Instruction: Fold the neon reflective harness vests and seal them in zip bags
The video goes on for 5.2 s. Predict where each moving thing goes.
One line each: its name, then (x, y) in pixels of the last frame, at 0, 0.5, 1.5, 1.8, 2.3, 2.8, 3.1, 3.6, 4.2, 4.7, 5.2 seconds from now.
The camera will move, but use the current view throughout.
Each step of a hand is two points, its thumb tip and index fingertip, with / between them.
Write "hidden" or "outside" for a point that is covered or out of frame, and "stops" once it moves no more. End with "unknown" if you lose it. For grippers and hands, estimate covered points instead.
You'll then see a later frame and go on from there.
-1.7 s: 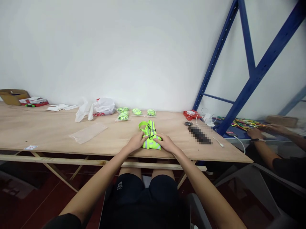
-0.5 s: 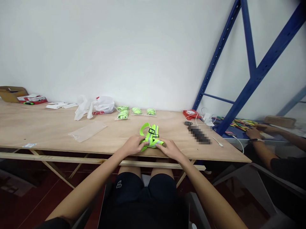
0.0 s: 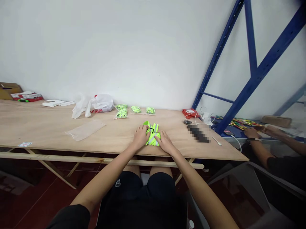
neon reflective harness vest: (153, 135) (152, 134) (152, 142) (152, 142) (153, 140) (153, 139) (155, 136) (155, 134) (157, 135) (157, 134) (155, 135)
left hand: (149, 132)/(150, 129) (149, 133)/(151, 129) (144, 154)/(147, 144) (145, 155)/(148, 148) (149, 149)/(152, 142) (148, 145)/(152, 142) (151, 134)/(149, 135) (151, 128)/(150, 129) (154, 128)/(153, 129) (155, 128)/(155, 129) (155, 130)/(154, 125)
right hand: (156, 136)/(156, 133) (154, 137)/(151, 132) (153, 156)/(152, 143) (155, 156)/(153, 143) (156, 152)/(154, 142) (157, 146)/(154, 142) (158, 134)/(157, 131) (156, 129)/(158, 132) (156, 129)/(158, 132) (152, 137)/(154, 126) (151, 142)/(151, 127)

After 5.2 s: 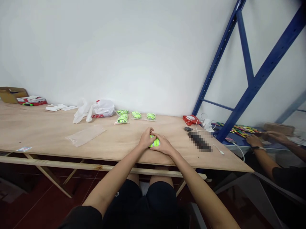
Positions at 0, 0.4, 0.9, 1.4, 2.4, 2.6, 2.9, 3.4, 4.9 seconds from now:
neon reflective harness vest: (155, 142) (155, 141) (152, 140) (153, 140) (159, 141) (159, 141) (160, 142) (160, 142) (161, 150)
clear zip bag: (86, 135) (86, 135) (85, 136) (122, 139) (123, 138) (123, 138) (123, 138) (123, 139) (142, 143)
left hand: (155, 136)/(154, 132) (153, 134)/(152, 129) (109, 131)/(106, 129) (146, 144)/(146, 137) (160, 140)/(156, 136) (161, 140)/(157, 135) (162, 140)/(160, 137) (151, 143)/(150, 131) (150, 155)/(158, 134)
right hand: (151, 149)/(151, 133) (151, 147)/(152, 134) (153, 147)/(151, 135) (153, 146)/(152, 136) (156, 147)/(158, 136) (156, 147)/(158, 135) (156, 148)/(159, 136) (157, 148)/(160, 136) (159, 154)/(156, 142)

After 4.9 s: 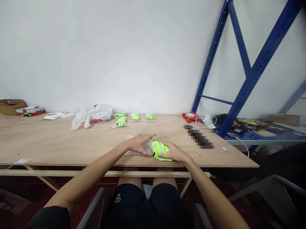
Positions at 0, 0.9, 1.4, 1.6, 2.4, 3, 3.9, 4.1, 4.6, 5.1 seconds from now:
neon reflective harness vest: (160, 151) (159, 150) (157, 152) (157, 151) (157, 149) (158, 139) (158, 145) (157, 149) (154, 152) (143, 150)
clear zip bag: (140, 146) (140, 148) (140, 147) (139, 147) (140, 147) (145, 147) (152, 147) (149, 149) (147, 151) (146, 152)
left hand: (149, 157)/(156, 135) (153, 164)/(158, 139) (155, 163)/(157, 142) (152, 162)/(156, 142) (153, 156)/(158, 143) (160, 145)/(160, 137) (159, 152)/(161, 141) (160, 156)/(163, 145) (158, 162)/(161, 145) (157, 161)/(162, 153)
right hand: (159, 156)/(154, 143) (157, 153)/(154, 145) (157, 161)/(156, 145) (160, 156)/(156, 146) (158, 152)/(156, 145) (161, 142)/(162, 134) (162, 150)/(159, 143) (161, 151)/(157, 147) (158, 156)/(157, 151) (159, 161)/(153, 160)

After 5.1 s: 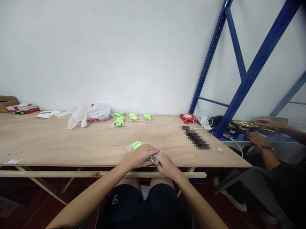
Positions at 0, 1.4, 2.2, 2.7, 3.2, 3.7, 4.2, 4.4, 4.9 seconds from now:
neon reflective harness vest: (142, 150) (140, 149) (138, 149) (140, 149) (140, 150) (140, 150) (144, 147) (140, 156) (150, 158)
clear zip bag: (144, 153) (143, 151) (141, 153) (144, 153) (144, 153) (144, 153) (146, 145) (142, 154) (150, 155)
left hand: (156, 162)/(161, 153) (160, 173)/(159, 150) (150, 177)/(158, 160) (151, 168)/(153, 170) (151, 168)/(155, 172) (153, 170)/(154, 170) (144, 150)/(147, 150) (137, 141)/(137, 142) (142, 142)/(145, 143)
right hand: (157, 162)/(151, 161) (162, 153)/(156, 147) (160, 148)/(157, 147) (160, 148)/(160, 152) (162, 149)/(161, 153) (161, 150)/(162, 154) (160, 146)/(159, 143) (156, 149)/(155, 139) (161, 144)/(159, 145)

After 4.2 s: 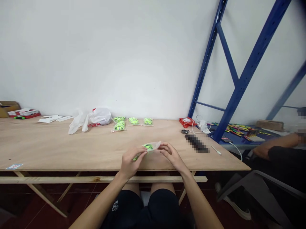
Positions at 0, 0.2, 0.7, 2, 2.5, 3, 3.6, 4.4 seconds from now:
neon reflective harness vest: (145, 150) (141, 160) (151, 162) (148, 165) (153, 165) (151, 166) (155, 167) (150, 171)
clear zip bag: (147, 149) (143, 157) (151, 158) (148, 161) (153, 161) (151, 163) (155, 164) (150, 168)
left hand: (145, 153)/(148, 153) (138, 145)/(138, 146) (143, 145)/(146, 146) (141, 145)/(143, 146) (141, 147)/(143, 149) (141, 148)/(140, 149) (143, 150)/(143, 153) (144, 152)/(144, 154)
right hand: (161, 150)/(159, 146) (156, 153)/(156, 143) (161, 147)/(159, 149) (164, 147)/(160, 150) (166, 147)/(165, 148) (166, 147)/(166, 149) (164, 148)/(165, 149) (158, 153)/(159, 156)

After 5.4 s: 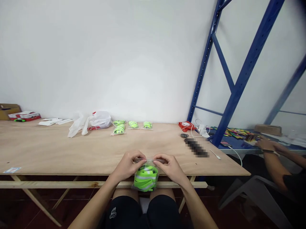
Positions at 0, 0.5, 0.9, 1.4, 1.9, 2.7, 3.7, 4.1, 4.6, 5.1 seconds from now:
neon reflective harness vest: (146, 178) (145, 182) (149, 187) (147, 127) stops
clear zip bag: (146, 176) (145, 179) (150, 181) (147, 127) stops
bagged neon vest: (119, 130) (119, 130) (119, 130) (119, 130) (119, 130) (119, 130) (120, 130) (137, 140) (142, 146) (144, 155)
left hand: (147, 160)/(146, 163) (149, 163)/(148, 166) (136, 150)/(134, 158) (131, 148)/(130, 151) (134, 158)/(132, 152) (135, 157)/(133, 150) (125, 138)/(123, 134) (139, 150)/(141, 146) (137, 155)/(138, 157) (146, 162)/(146, 165)
right hand: (154, 161)/(153, 163) (151, 164)/(149, 167) (155, 165)/(156, 170) (169, 146)/(168, 142) (164, 157)/(165, 152) (164, 157)/(164, 154) (164, 157)/(163, 154) (165, 157)/(164, 155) (164, 157)/(163, 155) (151, 159)/(152, 165)

